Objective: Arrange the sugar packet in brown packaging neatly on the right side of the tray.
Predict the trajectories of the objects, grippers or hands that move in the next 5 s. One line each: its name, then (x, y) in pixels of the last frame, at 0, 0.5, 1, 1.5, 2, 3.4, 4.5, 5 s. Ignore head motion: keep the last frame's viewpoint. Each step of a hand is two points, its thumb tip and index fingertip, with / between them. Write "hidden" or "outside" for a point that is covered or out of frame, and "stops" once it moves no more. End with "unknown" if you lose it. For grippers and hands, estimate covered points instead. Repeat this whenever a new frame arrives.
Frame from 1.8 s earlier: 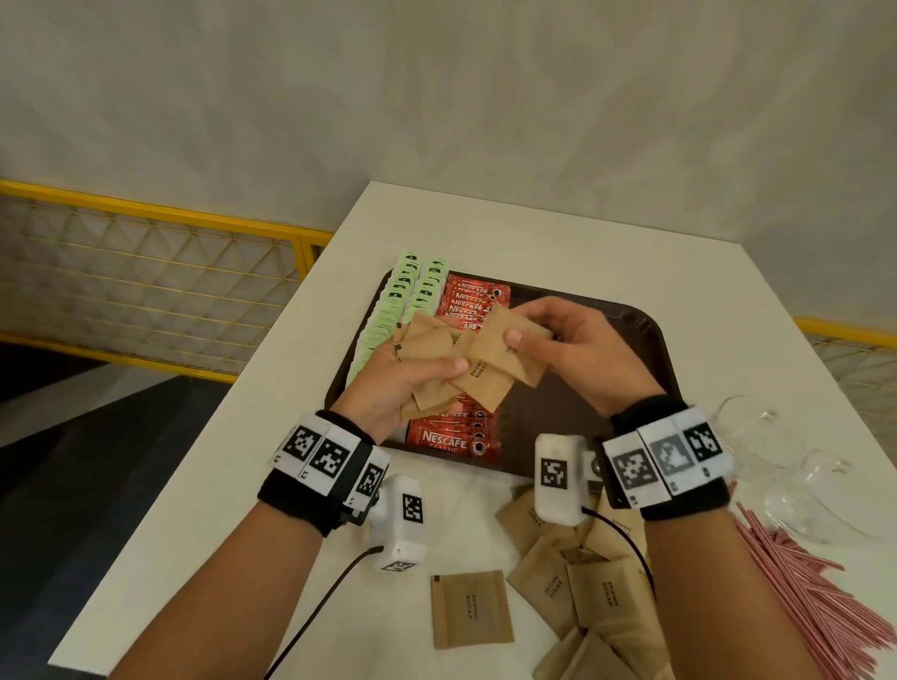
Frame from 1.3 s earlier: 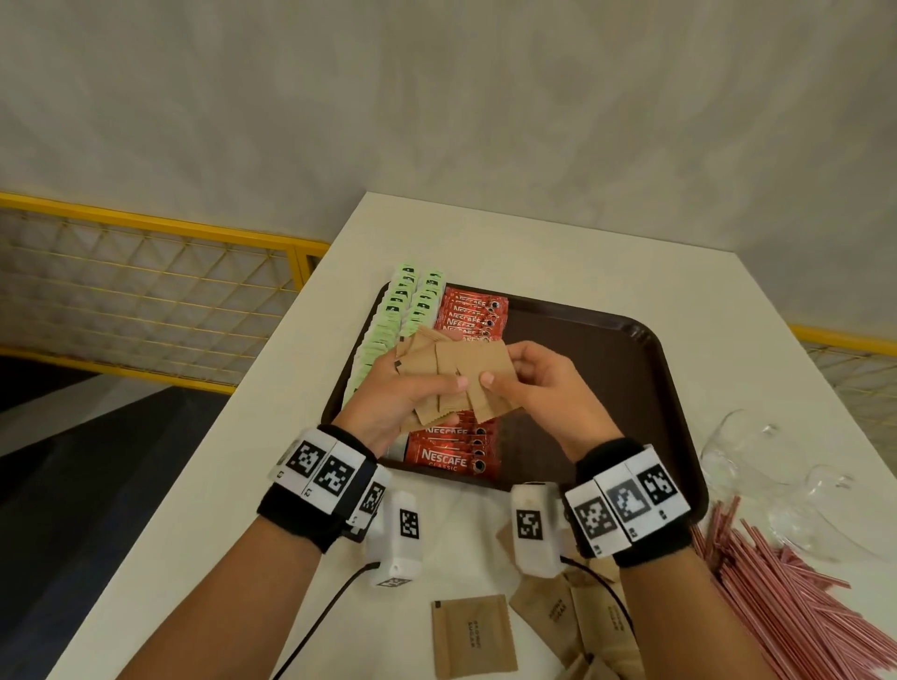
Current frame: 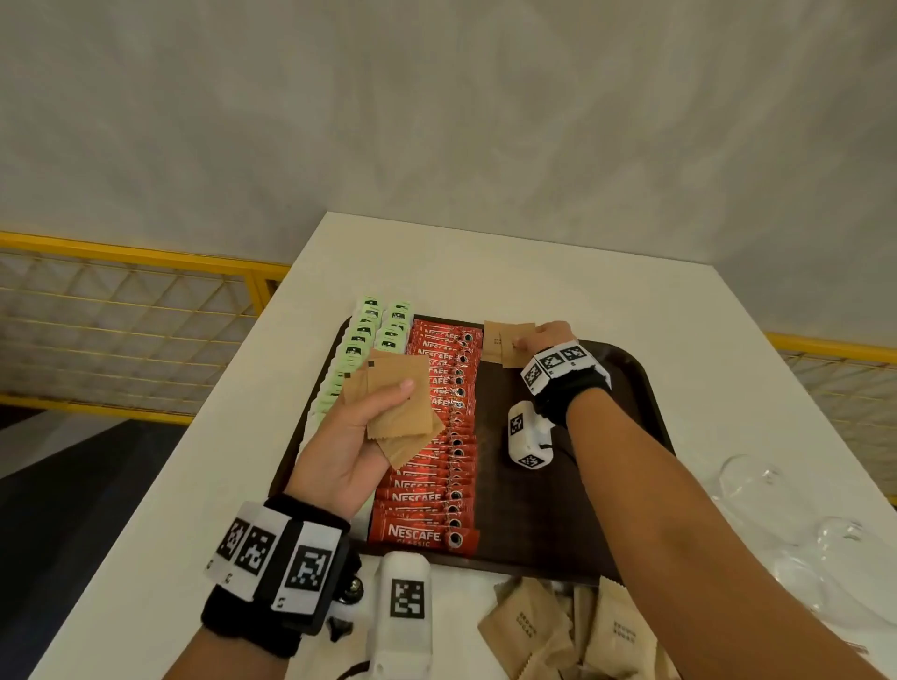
bunch of brown sugar packets: (397, 404) (424, 414) (434, 407) (449, 367) (454, 345) (450, 308) (440, 328) (412, 377)
brown sugar packet: (519, 345) (535, 346) (534, 348) hidden hidden hidden (544, 356) hidden
brown sugar packet: hidden hidden hidden hidden (510, 334) (524, 323) (536, 297) (518, 343)
brown sugar packet: hidden hidden hidden hidden hidden (477, 290) (508, 301) (495, 349)
left hand: (412, 384)/(407, 356) (433, 386)/(442, 359) (435, 366)/(441, 345) (472, 351)/(464, 311) (481, 319)/(486, 288) (463, 273)/(459, 266) (463, 274)/(465, 261) (414, 315)/(424, 300)
right hand: (519, 340)/(528, 339) (544, 346)/(550, 343) (545, 358)/(543, 357) (477, 337)/(473, 343) (508, 334)/(497, 315) (499, 344)/(522, 309) (527, 308)/(526, 294) (503, 351)/(523, 342)

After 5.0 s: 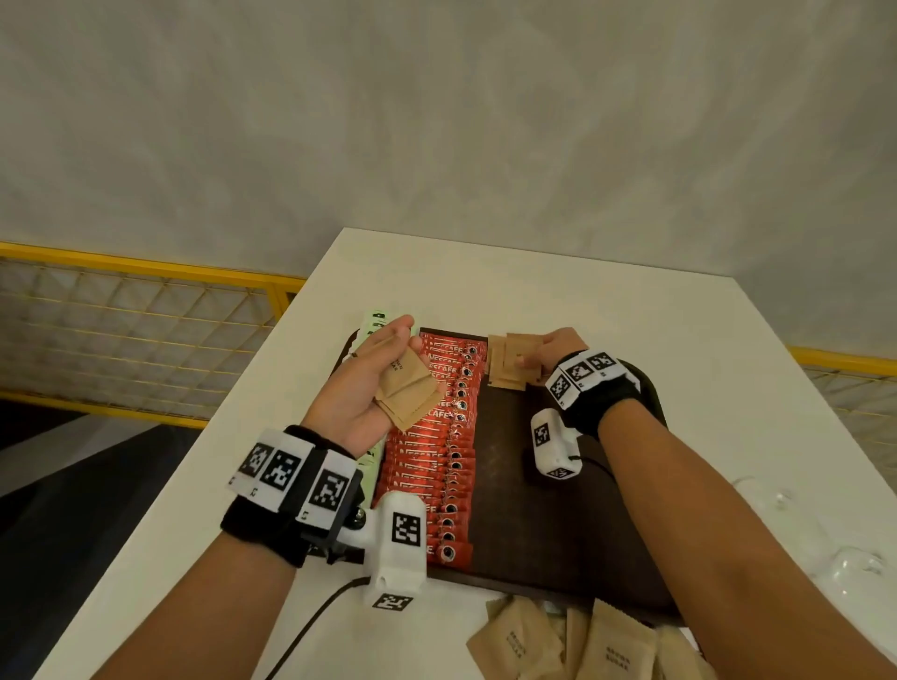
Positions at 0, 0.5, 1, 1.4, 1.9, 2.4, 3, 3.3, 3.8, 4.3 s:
bunch of brown sugar packets: (408, 388) (404, 395) (406, 400) (413, 402) (425, 405) (445, 409) (435, 398) (438, 377) (436, 412) (449, 412)
brown sugar packet: (524, 356) (516, 360) (543, 370) (540, 372) (543, 373) hidden hidden hidden hidden hidden
brown sugar packet: hidden hidden hidden hidden hidden (459, 373) (499, 372) (471, 394) (501, 367) (507, 360)
left hand: (410, 328)/(420, 314) (408, 335)/(417, 323) (410, 340)/(419, 328) (421, 355)/(429, 336) (432, 375)/(443, 348) (444, 360)/(464, 351) (458, 386)/(459, 351) (455, 360)/(449, 337) (470, 383)/(474, 367) (471, 376)/(471, 362)
right hand: (508, 364)/(530, 355) (507, 364)/(534, 359) (537, 379)/(556, 371) (534, 380)/(554, 373) (548, 371)/(580, 345) (454, 378)/(458, 367) (499, 351)/(486, 331) (460, 371)/(463, 353) (488, 346)/(489, 335) (491, 359)/(485, 345)

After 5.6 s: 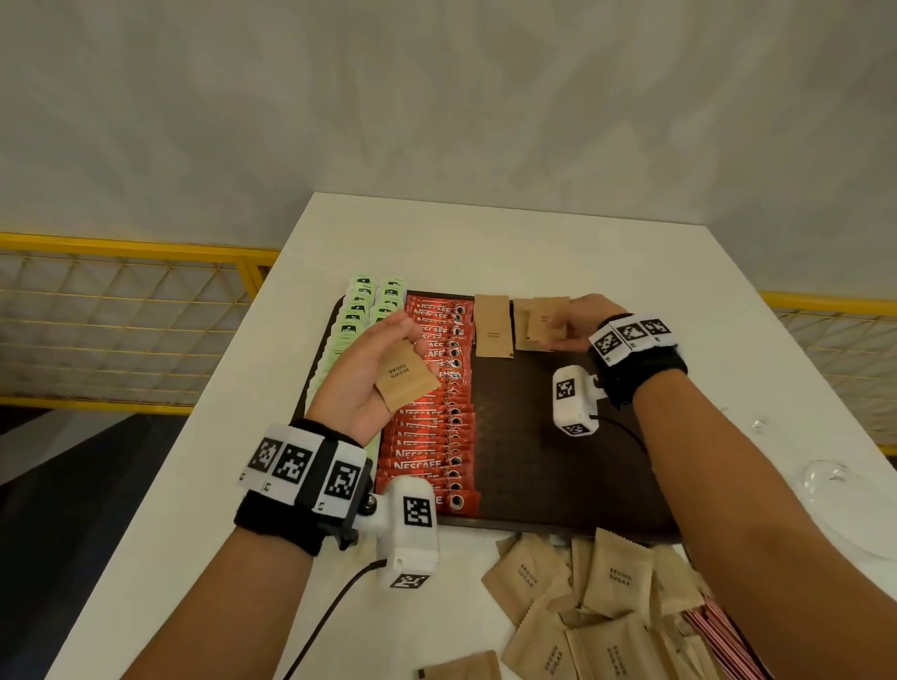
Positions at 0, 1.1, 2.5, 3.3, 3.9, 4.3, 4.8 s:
bunch of brown sugar packets: (405, 376) (455, 351) (491, 351) (493, 360) stops
brown sugar packet: (548, 321) hidden hidden (535, 347) stops
brown sugar packet: (461, 669) (461, 669) (461, 669) outside outside outside outside
bunch of brown sugar packets: hidden hidden hidden hidden (601, 649) (611, 634) (683, 598)
left hand: (419, 318)/(415, 316) (441, 318)/(445, 296) (518, 526)/(521, 499) outside/(498, 631) outside/(547, 659) outside/(557, 622) outside/(564, 648)
right hand: (546, 325)/(548, 318) (460, 362)/(463, 349) (494, 356)/(511, 345) (582, 616)/(577, 538) outside/(597, 589) (634, 669)/(595, 589) (661, 604)/(681, 546)

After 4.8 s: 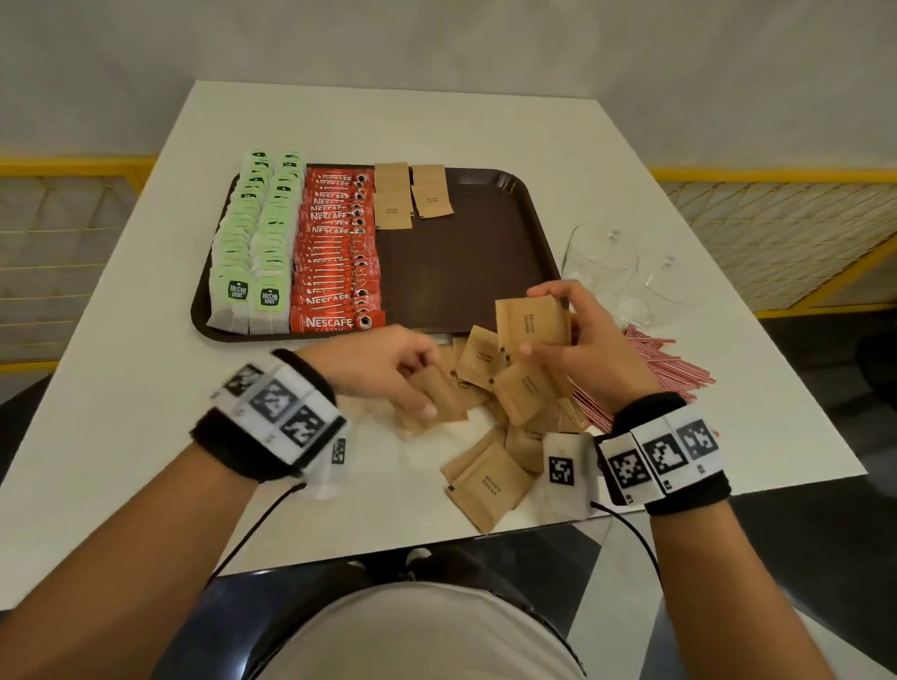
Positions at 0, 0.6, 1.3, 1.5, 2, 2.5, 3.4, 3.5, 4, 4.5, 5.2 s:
bunch of brown sugar packets: (533, 334) (453, 326) (411, 311) (408, 314) (401, 320) (392, 320) (395, 280) (389, 277) (366, 267) (352, 259) (354, 252)
small stack of brown sugar packets: (489, 482) (489, 482) (477, 464) (476, 456) (477, 449) (502, 437) hidden hidden hidden hidden hidden
pair of brown sugar packets: hidden hidden hidden hidden hidden hidden hidden hidden (408, 225) (422, 237) (415, 228)
left hand: (441, 417)/(446, 383) (468, 317)/(444, 271) (425, 307)/(431, 285) (420, 308)/(429, 290) (416, 317)/(417, 292) (411, 315)/(421, 294) (420, 263)/(423, 234) (410, 255)/(410, 226) (386, 246)/(382, 197) (381, 256)/(376, 205) (384, 239)/(370, 202)
right hand: (519, 344)/(528, 295) (482, 299)/(463, 289) (470, 482)/(513, 398) (473, 469)/(513, 398) (478, 454)/(501, 407) (489, 444)/(500, 418) (395, 277)/(389, 252) (389, 260)/(380, 249) (399, 242)/(397, 217) (419, 245)/(415, 218) (399, 226)/(394, 205)

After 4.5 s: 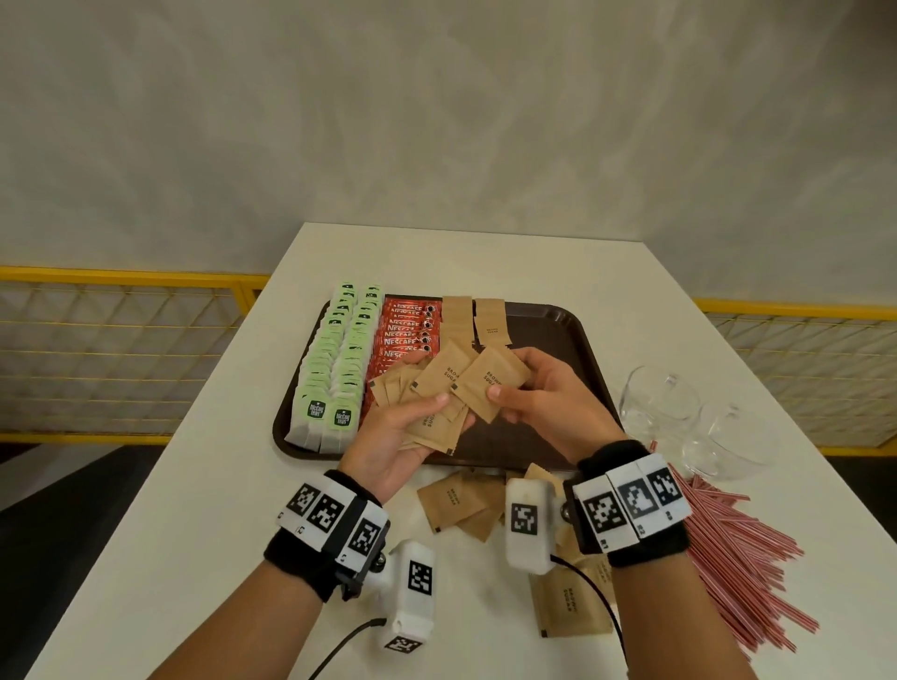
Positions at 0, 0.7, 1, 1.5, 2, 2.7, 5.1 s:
bunch of brown sugar packets: (426, 400) (427, 391) (383, 369) (375, 374) (367, 379) (378, 376) (375, 382)
pair of brown sugar packets: (489, 381) (483, 371) (532, 301) (518, 312) (507, 322) (436, 357) (494, 346)
left hand: (452, 397)/(453, 356) (455, 381)/(446, 349) (396, 351)/(377, 328) unknown
right hand: (486, 389)/(484, 363) (469, 369)/(465, 349) (526, 302)/(527, 290) unknown

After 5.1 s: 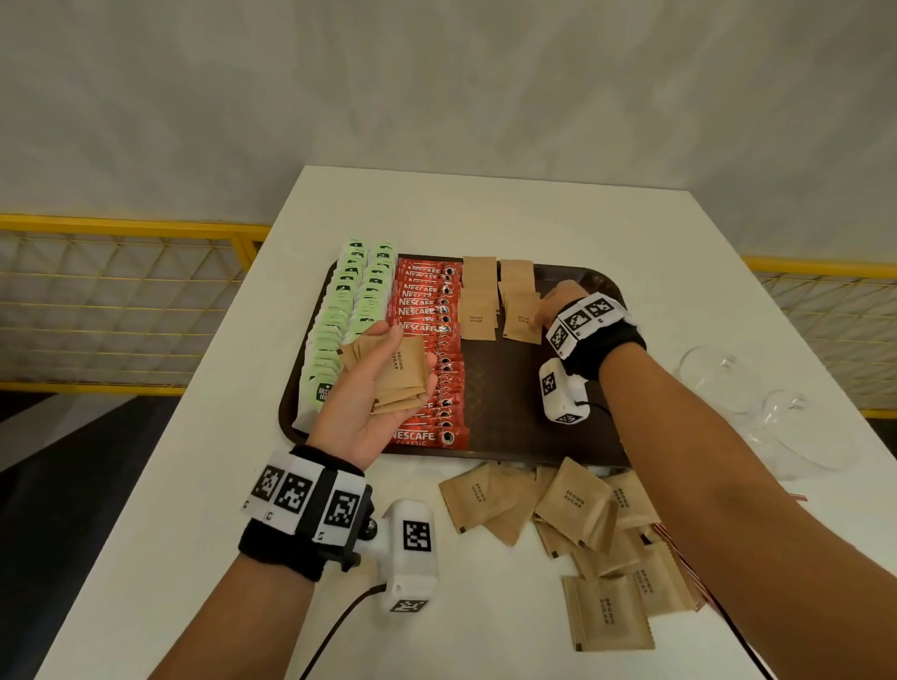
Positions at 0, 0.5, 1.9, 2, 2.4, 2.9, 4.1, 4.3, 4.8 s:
bunch of brown sugar packets: (392, 372) (405, 365) (424, 347) (423, 349) (420, 348) (394, 354) (406, 358) (404, 358) (422, 347)
pair of brown sugar packets: hidden hidden (456, 318) (461, 318) (481, 324) (507, 309) (523, 328) (524, 330) hidden
left hand: (403, 329)/(398, 324) (402, 337)/(405, 311) (434, 330)/(423, 299) (441, 341)/(428, 300) (442, 338)/(430, 303) (405, 320)/(414, 306) (408, 321)/(423, 316) (405, 322)/(421, 317) (433, 325)/(442, 311)
right hand: (531, 329)/(537, 325) (537, 319)/(548, 309) (449, 321)/(461, 330) (459, 321)/(461, 324) (480, 325)/(464, 312) (508, 313)/(512, 309) (536, 334)/(538, 326) (537, 341)/(543, 338) (451, 313)/(461, 313)

